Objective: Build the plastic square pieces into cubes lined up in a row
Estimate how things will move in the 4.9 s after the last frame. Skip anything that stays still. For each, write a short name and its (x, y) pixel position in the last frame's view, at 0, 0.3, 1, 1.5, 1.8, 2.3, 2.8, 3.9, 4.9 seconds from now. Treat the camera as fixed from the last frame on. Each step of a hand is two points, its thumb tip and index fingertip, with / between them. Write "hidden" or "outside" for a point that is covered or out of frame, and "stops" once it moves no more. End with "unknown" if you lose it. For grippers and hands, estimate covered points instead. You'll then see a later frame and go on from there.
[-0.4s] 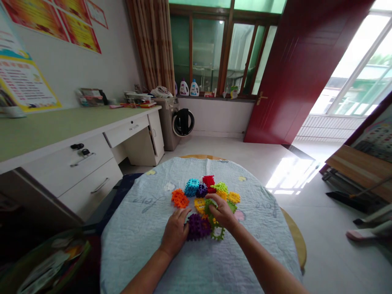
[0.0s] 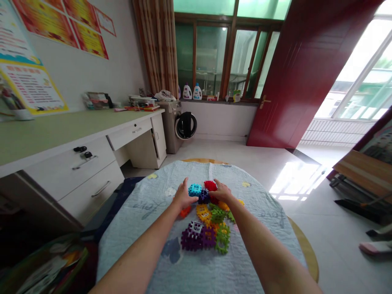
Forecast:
pile of colorful plastic square pieces: (206, 216) (206, 218) (208, 228) (198, 225) (197, 229) (198, 230) (199, 239) (197, 244) (199, 235)
left hand: (196, 199)/(189, 180) (201, 213)/(201, 189) (192, 256)/(186, 221) (192, 245)/(185, 220) (171, 225)/(162, 212) (186, 202)/(178, 192) (195, 209)/(192, 195) (188, 246)/(179, 218) (195, 247)/(190, 219)
right hand: (210, 193)/(213, 181) (207, 206)/(202, 196) (232, 218)/(236, 210) (201, 229)/(201, 210) (210, 212)/(208, 200) (207, 204)/(213, 194) (208, 224)/(202, 215) (193, 226)/(191, 222) (207, 252)/(217, 214)

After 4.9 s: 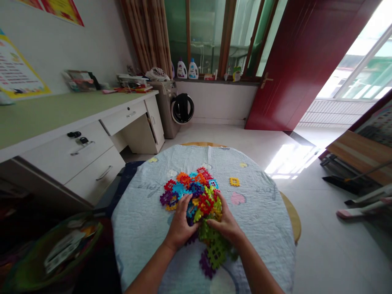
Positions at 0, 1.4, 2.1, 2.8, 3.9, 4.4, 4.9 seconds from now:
pile of colorful plastic square pieces: (200, 208) (196, 214) (196, 215) (199, 211) (195, 219) (205, 221) (198, 222)
left hand: (198, 218)/(192, 196) (188, 188)/(184, 181) (179, 244)/(173, 204) (203, 221)/(193, 196) (195, 223)/(179, 196) (186, 187)/(180, 178) (188, 215)/(188, 197)
right hand: (208, 221)/(217, 191) (203, 199)/(209, 182) (216, 278)/(223, 217) (205, 198)/(210, 182) (194, 213)/(190, 197) (235, 210)/(237, 199) (206, 231)/(218, 199)

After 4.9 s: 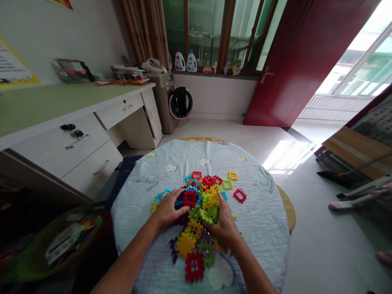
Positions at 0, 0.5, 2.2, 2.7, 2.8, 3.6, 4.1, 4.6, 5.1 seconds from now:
pile of colorful plastic square pieces: (197, 214) (194, 216) (195, 209) (194, 210) (194, 210) (196, 214) (194, 209) (188, 207) (193, 202)
left hand: (188, 207)/(187, 191) (192, 277)/(177, 229) (193, 222)/(187, 204) (169, 196)/(156, 186) (171, 196)/(160, 184) (173, 226)/(172, 203) (179, 237)/(173, 205) (169, 213)/(158, 198) (188, 233)/(187, 210)
right hand: (205, 222)/(217, 192) (206, 185)/(209, 175) unknown

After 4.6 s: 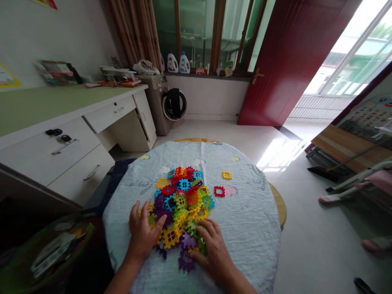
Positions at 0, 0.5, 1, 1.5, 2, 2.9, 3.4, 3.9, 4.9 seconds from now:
pile of colorful plastic square pieces: (183, 208) (187, 203) (189, 209) (189, 214) (190, 216) (188, 221) (193, 223) (192, 217) (196, 212)
left hand: (163, 215)/(152, 201) (182, 234)/(181, 211) (174, 183)/(170, 174) (189, 187)/(188, 183) (181, 191)/(177, 184) (185, 182)/(186, 170) (176, 233)/(178, 206) (179, 252)/(181, 218) (177, 227)/(187, 206)
right hand: (193, 253)/(195, 229) (212, 196)/(213, 193) (209, 183)/(211, 180) (208, 192)/(205, 191) (200, 195)/(196, 195) (189, 209)/(187, 213) (222, 229)/(221, 208) (212, 241)/(209, 210) (208, 225)/(202, 205)

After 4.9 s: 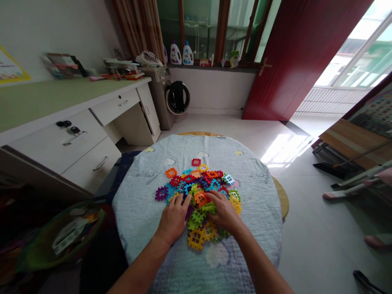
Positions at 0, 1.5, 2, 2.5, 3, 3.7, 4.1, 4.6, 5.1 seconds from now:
pile of colorful plastic square pieces: (199, 203) (196, 204) (195, 203) (194, 203) (190, 206) (192, 211) (197, 214) stops
yellow plastic square frame piece: hidden hidden hidden hidden hidden hidden (243, 229) (240, 221) (243, 229)
left hand: (181, 215)/(190, 196) (197, 195)/(189, 177) (203, 263)/(199, 217) (177, 226)/(175, 205) (163, 197)/(159, 188) (186, 181)/(187, 174) (183, 206)/(188, 196) (175, 244)/(174, 212) (169, 213)/(152, 195)
right hand: (210, 214)/(205, 196) (204, 184)/(203, 180) (217, 202)/(223, 188) (208, 180)/(207, 178) (189, 181)/(192, 177) (190, 174)/(188, 170) (217, 190)/(213, 188) (238, 227)/(229, 208) (233, 204)/(231, 194)

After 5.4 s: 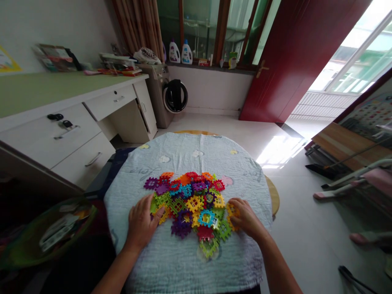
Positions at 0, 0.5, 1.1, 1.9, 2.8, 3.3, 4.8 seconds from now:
yellow plastic square frame piece: (234, 219) (232, 216) (230, 210) (237, 209) (232, 195) (240, 170) (239, 165)
yellow plastic square window piece: (231, 207) (232, 193) (232, 194) (232, 194) (232, 195) (240, 171) (239, 167)
left hand: (161, 208)/(154, 195) (163, 206)/(158, 194) (158, 204)/(155, 197) (155, 191)/(153, 187) (154, 192)/(154, 189) stops
right hand: (235, 218)/(227, 205) (236, 192)/(236, 185) (232, 213)/(229, 213) (234, 212)/(235, 203) (230, 198)/(232, 192) (240, 175)/(239, 166) (226, 186)/(225, 178)

